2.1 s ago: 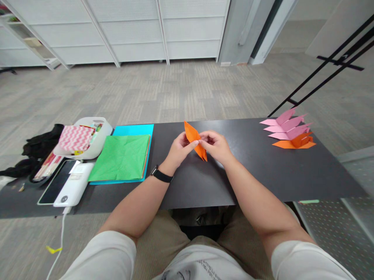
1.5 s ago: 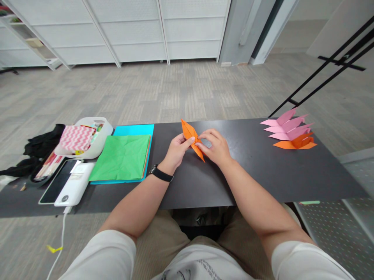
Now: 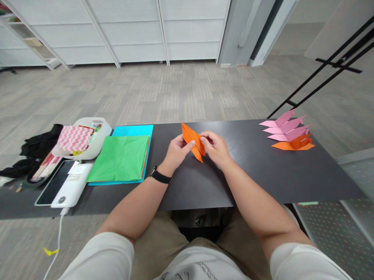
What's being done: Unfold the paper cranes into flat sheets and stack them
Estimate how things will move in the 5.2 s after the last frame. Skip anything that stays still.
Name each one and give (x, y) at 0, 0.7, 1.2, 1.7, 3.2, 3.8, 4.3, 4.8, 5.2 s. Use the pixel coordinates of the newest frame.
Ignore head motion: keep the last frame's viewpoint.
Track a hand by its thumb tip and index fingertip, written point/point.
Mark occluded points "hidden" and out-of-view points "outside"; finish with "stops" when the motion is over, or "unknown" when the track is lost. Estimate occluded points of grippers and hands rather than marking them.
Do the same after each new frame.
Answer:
orange origami paper: (193, 141) (190, 145) (195, 151) (194, 147) (195, 153) (201, 141) stops
left hand: (196, 142)/(195, 138) (197, 147)/(194, 143) (197, 148)/(197, 148) (198, 148)/(198, 146) (190, 136)/(189, 139) (200, 147)/(191, 143) (198, 147)/(197, 145) (199, 146)/(199, 145) (194, 145)/(198, 145)
right hand: (201, 138)/(198, 138) (201, 145)/(197, 148) (204, 148)/(199, 145) (205, 144)/(199, 145) (196, 152)/(200, 152) (200, 139)/(205, 140) (200, 142)/(202, 142) stops

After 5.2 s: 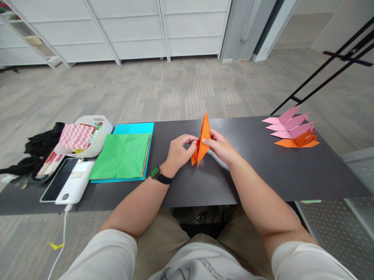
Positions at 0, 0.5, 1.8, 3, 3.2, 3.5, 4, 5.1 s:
orange origami paper: (203, 140) (203, 138) (208, 135) (217, 134) (217, 133) (220, 130) (220, 131) (211, 140)
right hand: (201, 141)/(201, 137) (201, 140)/(200, 133) (201, 137)/(204, 132) (216, 135)/(222, 130) (217, 134)/(222, 130) (221, 129)/(224, 125) (221, 128)/(222, 125) (204, 141)/(207, 139)

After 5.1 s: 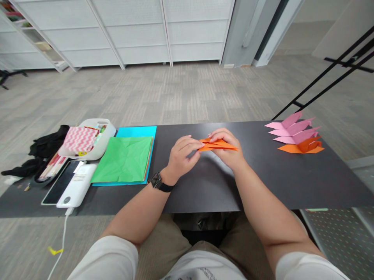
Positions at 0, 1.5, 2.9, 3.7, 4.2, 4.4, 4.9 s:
orange origami paper: (214, 145) (201, 143) (201, 142) (201, 147) (199, 148) (198, 146) (199, 151)
left hand: (200, 150)/(204, 148) (196, 143)/(195, 135) (196, 143)/(196, 136) (200, 146)/(193, 140) (196, 143)/(191, 143) (195, 143)/(192, 143) (196, 145)/(195, 148)
right hand: (207, 146)/(210, 145) (204, 143)/(209, 132) (206, 145)/(205, 143) (207, 145)/(202, 136) (210, 146)/(199, 141) (209, 149)/(197, 138) (202, 150)/(199, 142)

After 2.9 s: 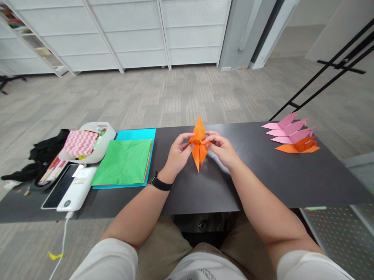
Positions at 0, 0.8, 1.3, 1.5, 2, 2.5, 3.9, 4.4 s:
orange origami paper: (199, 143) (199, 148) (198, 149) (196, 147) (198, 152) (195, 143) (205, 135) (211, 134)
left hand: (194, 144)/(195, 138) (199, 147)/(191, 141) (195, 144)/(190, 144) (194, 145)/(191, 144) (195, 147)/(194, 149) (192, 138)/(186, 134) (186, 136)/(183, 136) (189, 138)/(186, 136)
right hand: (204, 146)/(204, 144) (205, 146)/(201, 138) (209, 147)/(198, 142) (208, 150)/(196, 140) (200, 151)/(198, 144) (205, 140)/(201, 143) (222, 130)/(225, 126) (234, 125)/(235, 124)

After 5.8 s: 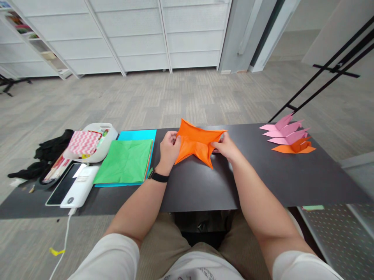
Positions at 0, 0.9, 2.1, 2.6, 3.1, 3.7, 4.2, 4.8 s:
orange origami paper: (197, 142) (206, 142) (203, 170) (203, 167) (203, 165) (203, 165) (202, 165) (201, 158)
left hand: (179, 137)/(178, 136) (176, 140)/(181, 139) (203, 176)/(201, 156) (204, 173)/(200, 153) (204, 167)/(202, 149) (201, 176)/(200, 157) (201, 193)/(202, 174) (194, 171)/(194, 172)
right hand: (210, 144)/(216, 131) (230, 138)/(227, 138) (209, 171)/(204, 159) (216, 161)/(214, 146) (211, 166)/(209, 150) (214, 168)/(212, 148) (214, 167)/(212, 148) (230, 152)/(229, 138)

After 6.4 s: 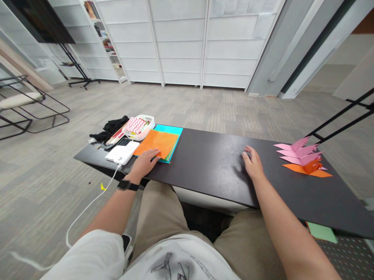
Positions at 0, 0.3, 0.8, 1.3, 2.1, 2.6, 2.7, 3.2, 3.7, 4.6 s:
orange origami paper: (157, 144) (157, 141) (190, 143) (209, 152) stops
green paper sheet: (167, 157) (167, 157) (167, 157) (167, 157) (167, 157) (151, 134) (151, 135) (150, 133) (125, 109) (130, 125)
left hand: (160, 159)/(160, 153) (158, 149)/(159, 147) (197, 156)/(199, 152) (173, 148)/(168, 140) (172, 149)/(169, 140) (172, 147)/(169, 140) (170, 146)/(169, 139) (162, 140)/(167, 135) (110, 98)/(114, 96) (164, 139)/(163, 136)
right hand: (244, 154)/(245, 146) (243, 155)/(243, 148) (207, 145)/(205, 144) (226, 156)/(228, 150) (178, 139)/(178, 137) (174, 140)/(175, 138) (175, 140)/(175, 138) (175, 139)/(176, 138) (176, 139)/(177, 139) (180, 137)/(177, 140)

